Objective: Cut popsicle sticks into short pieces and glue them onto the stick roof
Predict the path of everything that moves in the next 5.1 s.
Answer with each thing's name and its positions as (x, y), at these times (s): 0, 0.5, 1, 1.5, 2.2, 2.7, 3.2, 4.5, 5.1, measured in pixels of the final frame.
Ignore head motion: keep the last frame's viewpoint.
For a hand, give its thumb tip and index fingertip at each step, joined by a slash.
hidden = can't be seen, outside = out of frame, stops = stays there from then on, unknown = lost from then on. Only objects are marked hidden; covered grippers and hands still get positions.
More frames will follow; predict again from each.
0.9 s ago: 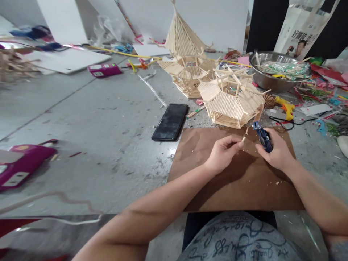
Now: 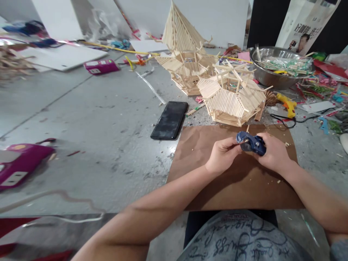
blue pipe cutter: (253, 144) (253, 143) (253, 144) (253, 144) (264, 133) (261, 134) (260, 140) stops
short wooden stick piece: (243, 142) (242, 142) (242, 143) (242, 143) (245, 139) (239, 131) hidden hidden hidden
left hand: (247, 146)/(247, 148) (250, 147)/(248, 150) (251, 149)/(247, 155) (251, 148)/(247, 154) (249, 143)/(245, 146) (240, 135)/(240, 136) (203, 77)/(206, 84) (207, 63)/(212, 70) (211, 66)/(215, 76)
right hand: (253, 151)/(254, 140) (253, 151)/(254, 140) (253, 152)/(256, 145) (253, 152)/(257, 145) (261, 142)/(264, 134) (263, 143)/(263, 131) (257, 148)/(265, 134) (237, 70)/(233, 75) (236, 75)/(231, 78)

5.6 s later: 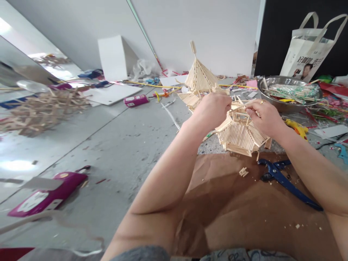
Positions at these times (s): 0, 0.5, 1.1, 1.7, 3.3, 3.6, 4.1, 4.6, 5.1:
yellow hot glue gun: (297, 128) (297, 128) (297, 128) (297, 128) (295, 132) (297, 125) (304, 101) (267, 102) (263, 103)
short wooden stick piece: hidden hidden (232, 105) (228, 108) (226, 104) (226, 103) (225, 99) (229, 103) (230, 103)
long thin wooden stick: hidden hidden (253, 108) (274, 119) hidden hidden hidden hidden hidden
left hand: (226, 106)/(228, 113) (226, 106)/(228, 113) (228, 108)/(230, 110) (227, 110)/(228, 113) (225, 106)/(227, 109) (223, 105)/(225, 108) (223, 101)/(226, 104) (222, 105)/(226, 108) (222, 107)/(227, 109)
right hand: (248, 110)/(243, 112) (247, 110)/(243, 112) (252, 110)/(248, 109) (288, 121)/(284, 121) (294, 134)/(301, 140) unknown

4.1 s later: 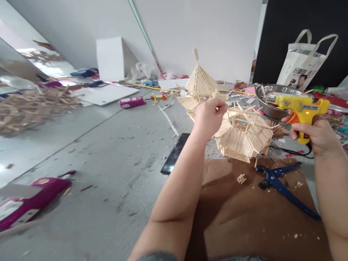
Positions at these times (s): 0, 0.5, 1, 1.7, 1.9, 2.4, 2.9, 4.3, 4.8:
yellow hot glue gun: (302, 111) (265, 110) (262, 111) (265, 111) stops
short wooden stick piece: (226, 106) (230, 109) (230, 110) (231, 111) stops
left hand: (224, 107)/(226, 111) (223, 111)/(226, 114) (223, 113)/(227, 115) (225, 113)/(228, 116) stops
right hand: (292, 125)/(290, 118) (258, 117)/(264, 122) (252, 120)/(263, 126) (256, 120)/(266, 123) (256, 120)/(266, 123) (257, 120)/(266, 124) (257, 121)/(265, 125) (257, 120)/(264, 126) (256, 121)/(262, 127)

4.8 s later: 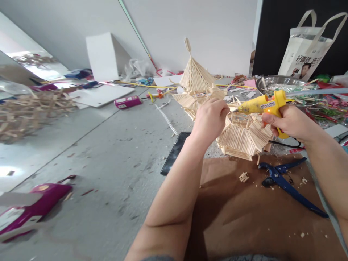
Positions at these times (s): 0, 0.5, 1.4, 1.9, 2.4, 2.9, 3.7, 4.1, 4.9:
yellow hot glue gun: (268, 107) (267, 107) (268, 106) (270, 107) (273, 107) (278, 108) (318, 117) (310, 119) (302, 118)
left hand: (224, 109)/(228, 115) (225, 110)/(228, 115) (225, 110)/(228, 115) (225, 110)/(229, 116) (226, 111)/(229, 114) (226, 114)/(226, 112) (225, 121)/(225, 121) (210, 131)/(201, 121) (220, 141)/(224, 137)
right hand: (257, 116)/(264, 123) (257, 117)/(264, 123) (258, 116)/(264, 123) (261, 117)/(262, 121) (263, 116)/(268, 125) (268, 116)/(271, 124) (316, 121)/(299, 126) (304, 121)/(298, 120) (300, 118)/(290, 119)

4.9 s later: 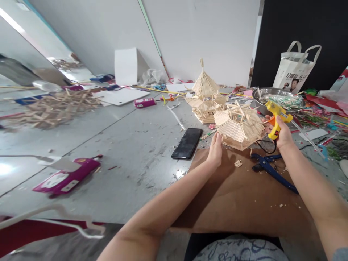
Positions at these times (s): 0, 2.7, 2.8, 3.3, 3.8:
blue pipe cutter: (267, 166) (267, 166) (267, 166) (269, 164) (279, 151)
yellow hot glue gun: (278, 115) (285, 132) stops
left hand: (219, 134)/(223, 132) (197, 122)/(197, 125) (210, 132)/(209, 136) (239, 162)/(241, 161) (235, 156)/(238, 157)
right hand: (277, 116)/(272, 118) (282, 130)/(288, 138) (285, 130)/(292, 139) (275, 173)/(276, 170) (285, 160)/(282, 155)

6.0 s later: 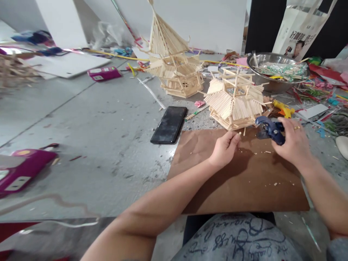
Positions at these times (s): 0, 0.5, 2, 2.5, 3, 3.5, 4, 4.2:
blue pipe cutter: (271, 130) (274, 140) (269, 168) (273, 123) (248, 88) (244, 87) (250, 94) (254, 99)
short wooden stick piece: (239, 134) (236, 130) (225, 122) (249, 143) (233, 126) (229, 123) (235, 129) (239, 132)
left hand: (241, 135)/(238, 146) (236, 131)/(235, 139) (226, 122)/(228, 131) (253, 146)/(246, 154) (232, 128)/(232, 137) (228, 125)/(228, 135) (233, 132)/(233, 141) (237, 135)/(236, 143)
right hand: (275, 138)/(275, 119) (285, 134)/(277, 127) (270, 180)/(251, 179) (278, 125)/(254, 116) (236, 191)/(229, 168) (272, 143)/(268, 135) (261, 178)/(254, 163) (275, 148)/(269, 147)

